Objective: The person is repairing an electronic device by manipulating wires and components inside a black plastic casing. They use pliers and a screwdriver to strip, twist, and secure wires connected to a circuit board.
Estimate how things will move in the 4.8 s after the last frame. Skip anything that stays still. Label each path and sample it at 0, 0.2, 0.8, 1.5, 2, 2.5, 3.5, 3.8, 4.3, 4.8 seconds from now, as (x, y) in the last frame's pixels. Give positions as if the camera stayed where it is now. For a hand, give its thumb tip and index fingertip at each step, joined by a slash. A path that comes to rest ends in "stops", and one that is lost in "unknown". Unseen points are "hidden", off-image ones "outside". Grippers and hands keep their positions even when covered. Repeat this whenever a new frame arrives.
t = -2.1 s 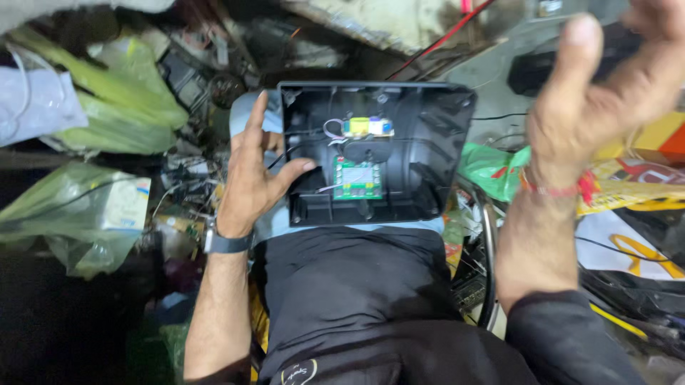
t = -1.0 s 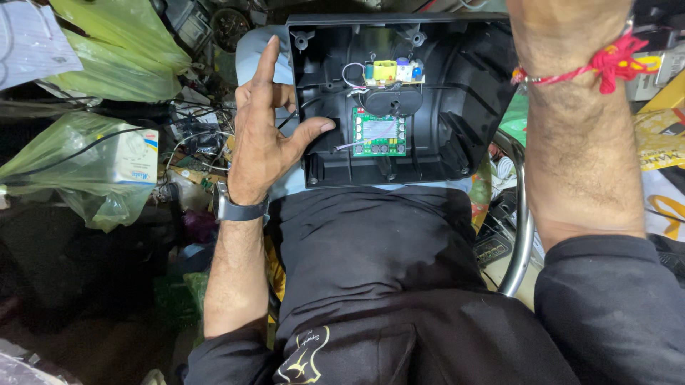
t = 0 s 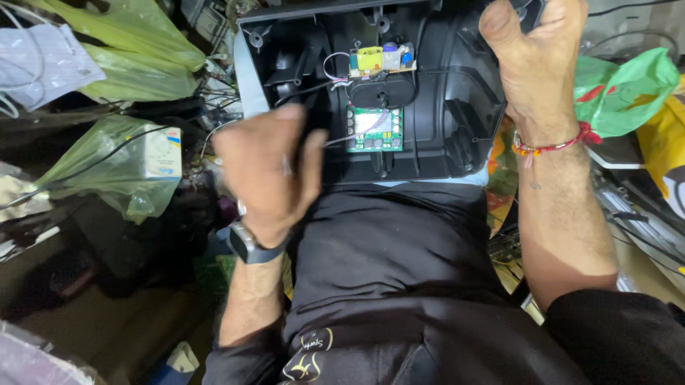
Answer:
black plastic casing with circuit boards: (383, 94) (377, 97) (379, 88) (388, 88) (375, 86) (376, 83) (279, 103) (295, 102) (305, 108) (305, 109)
left hand: (323, 136)/(299, 108) (346, 131)/(354, 80) (356, 111)/(368, 48) (361, 118)/(367, 72) (362, 121)/(365, 64) (256, 114)/(181, 82) (253, 77)/(254, 34) (276, 102)/(276, 43) (284, 117)/(285, 59) (277, 117)/(284, 59)
right hand: (488, 15)/outside (473, 32)/outside (458, 24)/outside (462, 33)/outside (442, 58)/outside (452, 76)/outside (576, 98)/(586, 64) (440, 96)/(445, 94) (423, 95)/(424, 93) (424, 96)/(425, 97)

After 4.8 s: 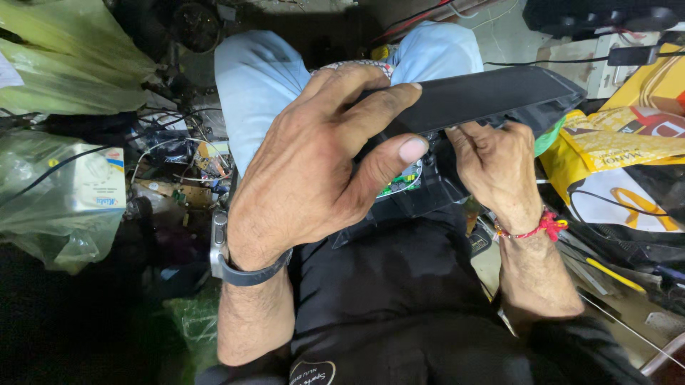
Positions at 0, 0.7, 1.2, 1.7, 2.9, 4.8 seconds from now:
black plastic casing with circuit boards: (441, 145) (448, 155) (448, 152) (454, 155) (456, 163) (434, 146)
left hand: (424, 153)/(403, 95) (430, 163)/(415, 101) (430, 161)/(409, 102) (433, 163)/(412, 105) (433, 162)/(414, 108) (359, 103)/(341, 97)
right hand: (451, 128)/(449, 128) (454, 131)/(449, 126) (451, 131)/(446, 127) (456, 132)/(452, 121) (446, 154)/(439, 140) (572, 108)/(539, 78)

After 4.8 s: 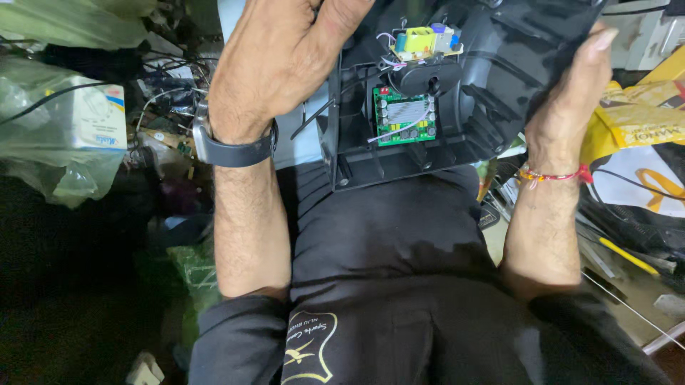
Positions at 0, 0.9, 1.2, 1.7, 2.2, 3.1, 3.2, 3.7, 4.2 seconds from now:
black plastic casing with circuit boards: (444, 80) (446, 74) (445, 78) (436, 75) (431, 79) (430, 76) (434, 77) (423, 74) (437, 69)
right hand: (609, 42)/(575, 10) (577, 59)/(536, 23) (576, 61)/(523, 28) (572, 55)/(525, 28) (555, 58)/(509, 33) (558, 59)/(497, 42) (562, 57)/(498, 41) (547, 57)/(498, 38) (544, 59)/(503, 45)

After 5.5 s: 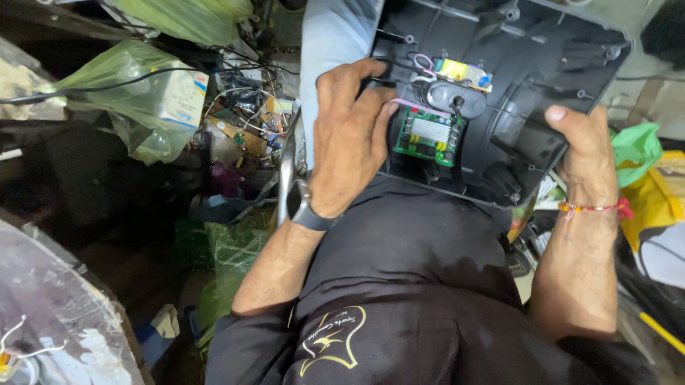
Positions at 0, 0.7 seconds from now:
black plastic casing with circuit boards: (482, 102) (476, 89)
left hand: (390, 107)/(391, 93) (383, 91)/(388, 71)
right hand: (558, 113)/(546, 80) (602, 90)/(648, 69)

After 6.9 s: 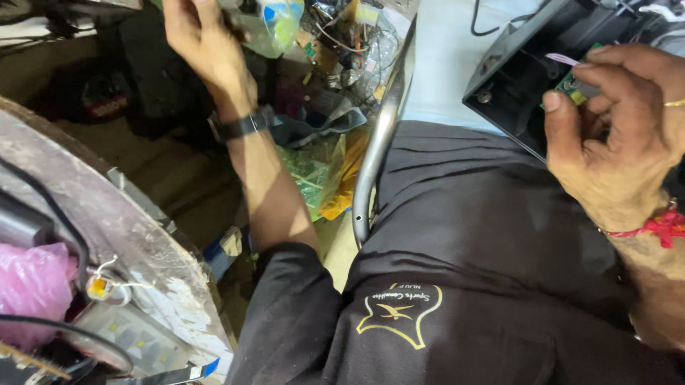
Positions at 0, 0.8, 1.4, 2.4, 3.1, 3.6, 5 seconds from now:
pink ribbon cable with white connector: hidden (485, 58) (562, 38) outside outside outside outside
right hand: (558, 96)/(587, 68) (666, 114)/outside (539, 92)/(647, 19) (562, 58)/(556, 34) (550, 57)/(554, 20) (523, 44)/(558, 14) (544, 21)/outside

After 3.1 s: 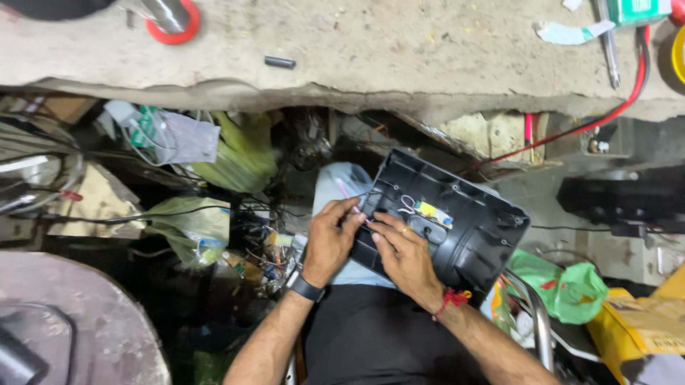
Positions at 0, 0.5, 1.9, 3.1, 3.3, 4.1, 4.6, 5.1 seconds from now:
left hand: (363, 217)/(358, 199) (361, 219)/(356, 204) (368, 217)/(362, 204) (340, 196)/(323, 170) (337, 183)/(328, 163) (372, 208)/(367, 199) (368, 204)/(368, 202) (362, 202)/(364, 198)
right hand: (377, 236)/(371, 223) (367, 235)/(377, 223) (370, 225)/(372, 217) (370, 223)/(373, 221) (369, 222)/(372, 221) (368, 225)/(372, 223) (369, 228)/(377, 221) (376, 227)/(378, 218)

